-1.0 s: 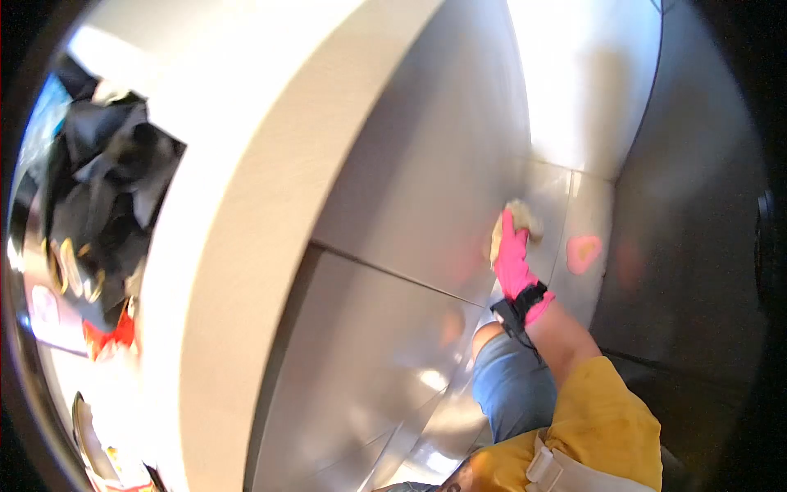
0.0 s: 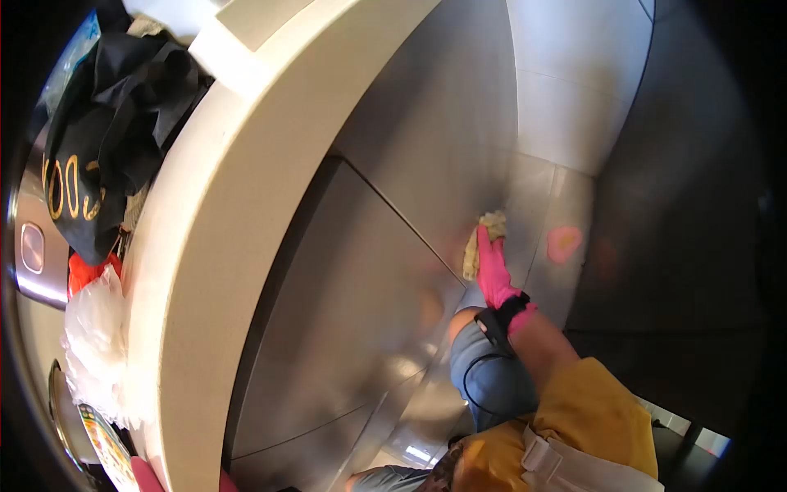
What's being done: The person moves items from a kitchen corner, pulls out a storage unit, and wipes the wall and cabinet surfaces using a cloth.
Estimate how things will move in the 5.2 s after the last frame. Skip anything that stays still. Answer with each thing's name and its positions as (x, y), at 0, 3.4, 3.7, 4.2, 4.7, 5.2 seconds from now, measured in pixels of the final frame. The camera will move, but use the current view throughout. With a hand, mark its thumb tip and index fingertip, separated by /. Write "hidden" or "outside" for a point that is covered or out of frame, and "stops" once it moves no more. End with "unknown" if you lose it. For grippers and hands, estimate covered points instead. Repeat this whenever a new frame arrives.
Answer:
gray-beige cleaning cloth: (483, 240) (486, 132) (484, 240) (452, 186) (308, 5) hidden
left hand: (182, 439)/(137, 461) (112, 381)/(76, 418) (118, 368)/(59, 406) (222, 414)/(138, 392) (199, 464)/(106, 365) unknown
right hand: (482, 225)/(483, 220) (478, 141)/(496, 133) (485, 212)/(479, 221) (465, 172)/(453, 177) outside unknown

